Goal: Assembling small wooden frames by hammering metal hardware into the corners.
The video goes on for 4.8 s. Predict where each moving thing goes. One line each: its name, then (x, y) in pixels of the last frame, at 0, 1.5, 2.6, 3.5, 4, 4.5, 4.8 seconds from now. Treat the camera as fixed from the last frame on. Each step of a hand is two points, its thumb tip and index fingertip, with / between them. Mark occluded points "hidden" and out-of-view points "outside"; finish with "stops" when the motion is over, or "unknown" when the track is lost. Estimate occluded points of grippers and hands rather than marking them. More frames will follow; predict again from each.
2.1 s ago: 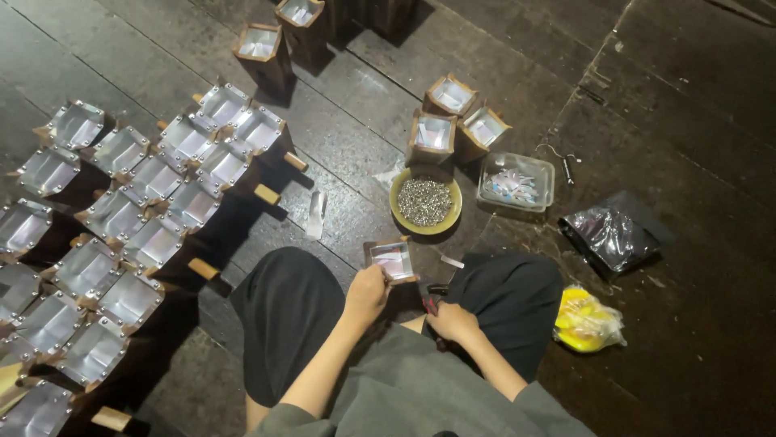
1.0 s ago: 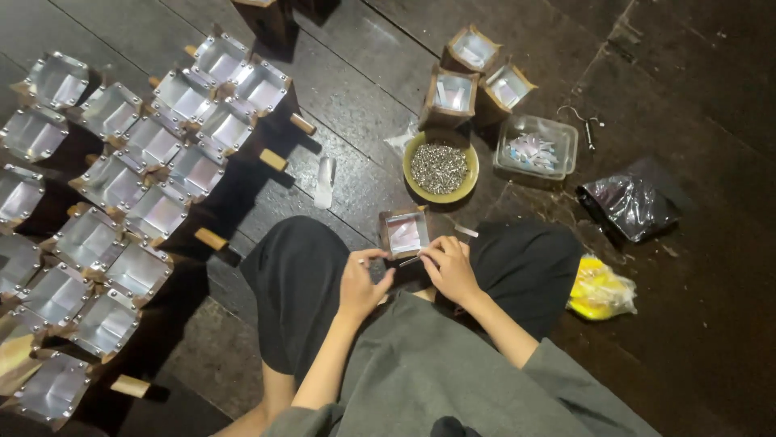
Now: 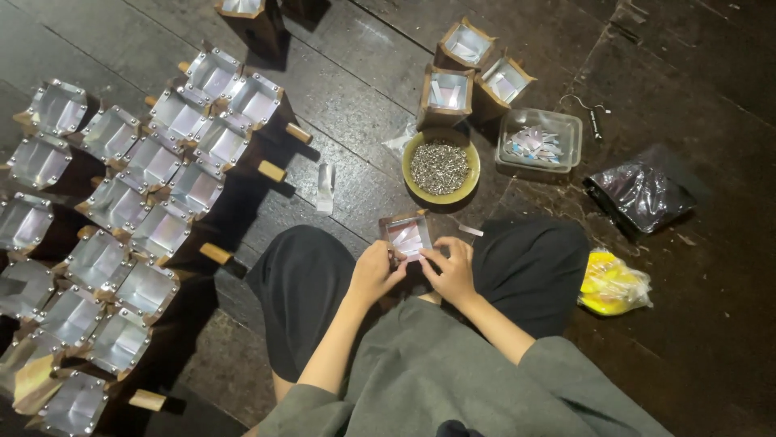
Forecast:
red-handled claw hammer: hidden (466, 306) (466, 306) (454, 285) (479, 245) (462, 248) (479, 253)
small metal strip: (412, 256) (410, 244) (416, 238) stops
left hand: (407, 262)/(395, 259) (415, 253)/(400, 252) (417, 225)/(418, 221) (421, 228)/(423, 223) (426, 230)/(428, 227) stops
right hand: (420, 259)/(421, 253) (411, 235)/(418, 225) (414, 235)/(420, 222) (443, 287)/(459, 283) (471, 262)/(475, 248) (460, 273)/(457, 237) (467, 272)/(467, 262)

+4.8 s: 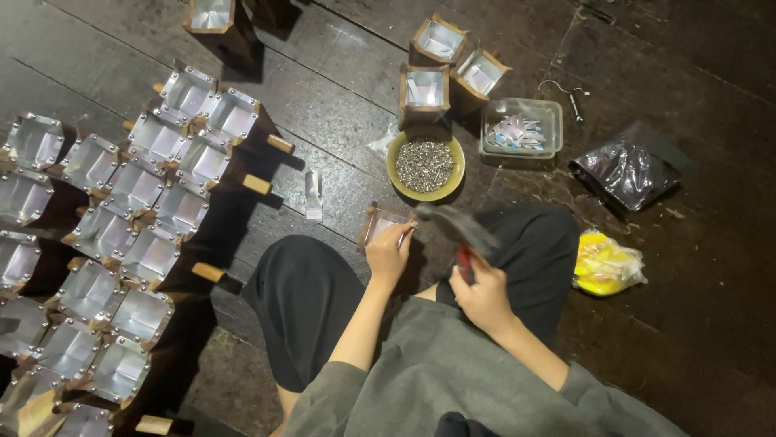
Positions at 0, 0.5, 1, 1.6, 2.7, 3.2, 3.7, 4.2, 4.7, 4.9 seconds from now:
red-handled claw hammer: (463, 249) (461, 268) (448, 274) stops
yellow-green bowl of nails: (426, 164) (426, 164) (426, 164) (426, 164) (424, 165) (433, 174) (429, 176) (427, 202) stops
left hand: (412, 231)/(414, 228) (406, 232)/(406, 212) (412, 231)/(384, 207) (405, 226)/(376, 210) (403, 218)/(374, 207) stops
right hand: (455, 269)/(454, 258) (456, 277)/(453, 264) (434, 240)/(438, 218) (429, 171)/(424, 170) (427, 197)/(428, 197) (438, 200)/(439, 205) (433, 219)/(432, 212) (429, 239)/(435, 233) (429, 208)/(436, 210) (414, 207)/(421, 201)

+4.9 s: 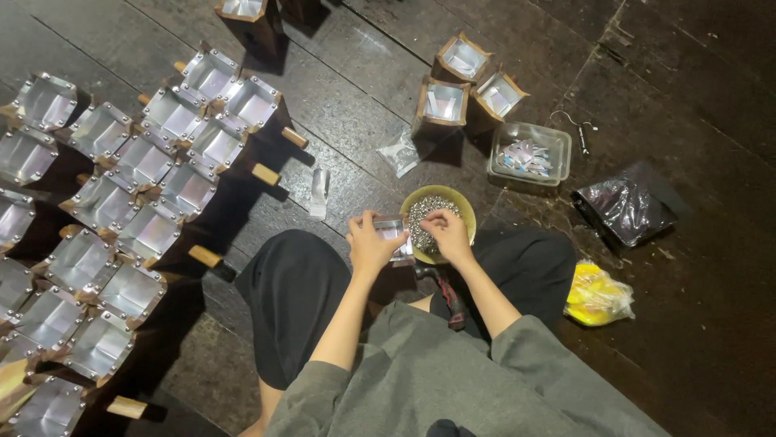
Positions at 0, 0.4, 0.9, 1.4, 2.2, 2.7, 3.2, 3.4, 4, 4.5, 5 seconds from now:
wooden box frame with metal lining: (390, 238) (394, 240) (395, 241) (395, 240) (396, 243) (396, 242) (393, 243) (391, 227) (386, 225) (378, 215) (374, 230)
red-handled claw hammer: (446, 291) (446, 291) (446, 291) (446, 290) (444, 261) (443, 258) (464, 293) (453, 293) (445, 298) (442, 297) (435, 306)
left hand: (408, 234)/(378, 218) (411, 235)/(381, 218) (411, 235)/(382, 219) (412, 236)/(382, 219) (414, 243)/(384, 220) (413, 247)/(384, 220) (391, 228)/(376, 220) (376, 214)/(370, 205) (395, 202)/(403, 201) (416, 237)/(413, 238) (359, 237)/(334, 226)
right hand: (419, 224)/(426, 218) (411, 225)/(412, 223) (405, 227)/(407, 226) (444, 298)/(456, 301) (443, 277)/(445, 253) (443, 272)/(442, 261) (464, 313)/(460, 288) (454, 309)/(451, 307) (443, 304)/(451, 300) (430, 300)/(443, 295) (440, 247)/(442, 234)

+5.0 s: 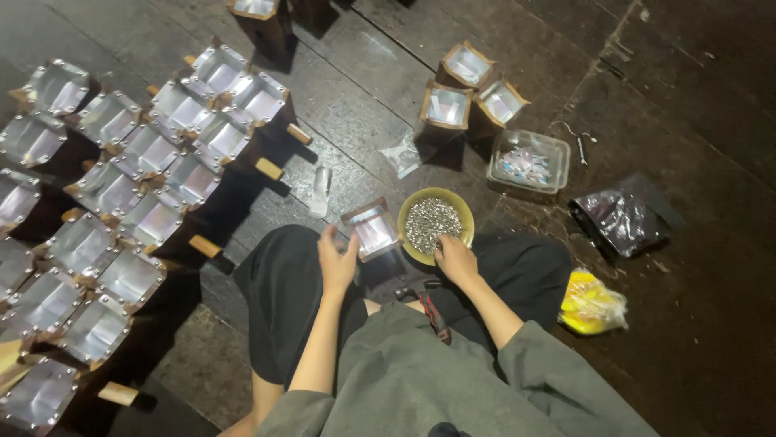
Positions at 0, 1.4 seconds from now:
left hand: (357, 237)/(333, 226) (386, 257)/(368, 231)
right hand: (436, 254)/(438, 241) (422, 259)/(418, 252)

